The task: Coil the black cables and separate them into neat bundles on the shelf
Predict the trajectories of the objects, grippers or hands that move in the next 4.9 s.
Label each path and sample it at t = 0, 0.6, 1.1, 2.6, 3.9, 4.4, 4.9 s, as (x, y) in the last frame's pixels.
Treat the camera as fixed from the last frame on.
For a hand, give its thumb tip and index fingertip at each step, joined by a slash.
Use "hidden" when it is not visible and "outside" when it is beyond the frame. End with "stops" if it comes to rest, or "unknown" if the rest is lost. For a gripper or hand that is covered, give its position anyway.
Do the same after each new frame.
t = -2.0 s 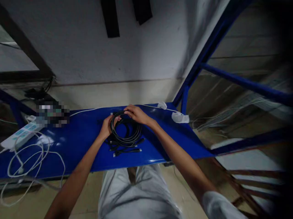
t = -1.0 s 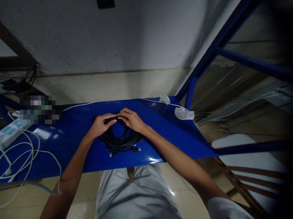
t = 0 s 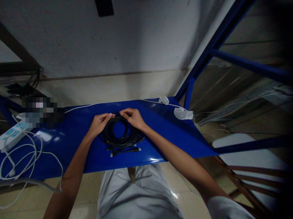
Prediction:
left hand: (113, 115)/(115, 115) (115, 119)/(114, 117) (114, 119)/(114, 117) (77, 109)/(74, 107) (83, 115)/(78, 111) (75, 118)/(69, 116) (76, 118)/(69, 116)
right hand: (121, 113)/(119, 114) (126, 106)/(126, 106) (118, 121)/(113, 122) (100, 112)/(97, 113) (125, 123)/(127, 113) (125, 122)/(127, 116) (125, 122)/(127, 117)

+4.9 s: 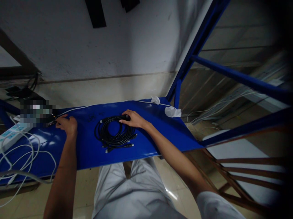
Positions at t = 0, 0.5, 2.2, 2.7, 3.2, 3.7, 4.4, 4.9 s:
left hand: (73, 119)/(66, 116) (94, 115)/(93, 114) (104, 117)/(106, 113) (101, 118)/(100, 115) (100, 117)/(97, 118) (94, 112)/(93, 113) (81, 110)/(82, 107) unknown

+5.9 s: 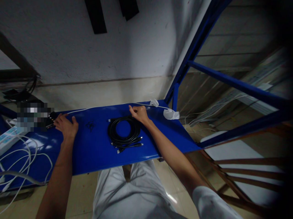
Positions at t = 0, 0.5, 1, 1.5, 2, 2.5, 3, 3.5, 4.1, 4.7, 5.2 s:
coiled black cable: (123, 129) (123, 129) (123, 129) (123, 129) (123, 128) (123, 127) (124, 127) (123, 124) (125, 123) (123, 123) (123, 126)
left hand: (75, 118)/(68, 115) (82, 118)/(77, 115) (90, 118)/(88, 117) (94, 121)/(92, 120) (90, 117)/(87, 117) (87, 114)/(84, 114) (86, 113)/(84, 113) (94, 113)/(92, 113) (129, 116)/(130, 112) (117, 112)/(116, 109) (110, 114)/(116, 110)

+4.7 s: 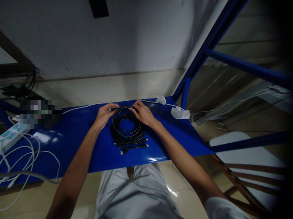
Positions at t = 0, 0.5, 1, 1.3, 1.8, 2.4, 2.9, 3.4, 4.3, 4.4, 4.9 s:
coiled black cable: (127, 122) (126, 127) (127, 130) stops
left hand: (121, 110)/(119, 106) (114, 112)/(120, 108) (124, 112)/(123, 109) (125, 114)/(128, 111) (126, 115)/(128, 111) (125, 113)/(126, 107) (126, 113)/(125, 114) (127, 118)/(126, 118) (126, 119)/(129, 120) (126, 119)/(129, 120) (125, 117)/(123, 118)
right hand: (130, 109)/(131, 109) (127, 111)/(132, 116) (124, 117)/(126, 119) (124, 117)/(123, 117) (126, 112)/(127, 113) (127, 112)/(127, 113) (128, 113)/(129, 114) (128, 114)/(127, 114) (127, 113)/(125, 115) (127, 114)/(126, 115) (126, 116)/(124, 116)

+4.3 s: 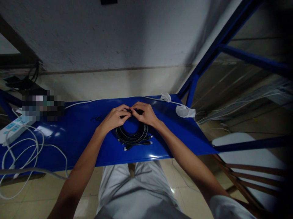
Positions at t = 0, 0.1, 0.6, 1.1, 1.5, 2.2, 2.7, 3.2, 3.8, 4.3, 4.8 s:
left hand: (130, 115)/(133, 117) (131, 115)/(133, 116) (129, 114)/(127, 115) (129, 114)/(132, 108) (130, 114)/(132, 111) (132, 115)/(132, 112) (131, 112)/(131, 110) (131, 111)/(131, 109) (133, 112)/(132, 109) (133, 112)/(131, 110) (133, 111)/(131, 111)

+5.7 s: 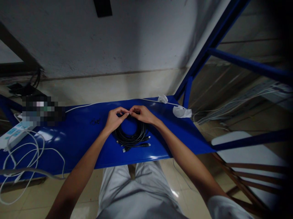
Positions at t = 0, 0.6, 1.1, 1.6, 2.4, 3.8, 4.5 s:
coiled black cable: (130, 127) (129, 127) (130, 127) (130, 127) (130, 127) (129, 120) (128, 102)
left hand: (129, 113)/(129, 113) (129, 112)/(129, 112) (128, 112)/(128, 112) (127, 112)/(128, 113) (129, 112)/(129, 112) (125, 107)/(125, 103) (120, 105)/(120, 104)
right hand: (130, 113)/(130, 114) (131, 113)/(131, 114) (131, 113)/(131, 114) (131, 114)/(130, 114) (129, 113)/(130, 114) (133, 105)/(133, 105) (140, 98)/(141, 98)

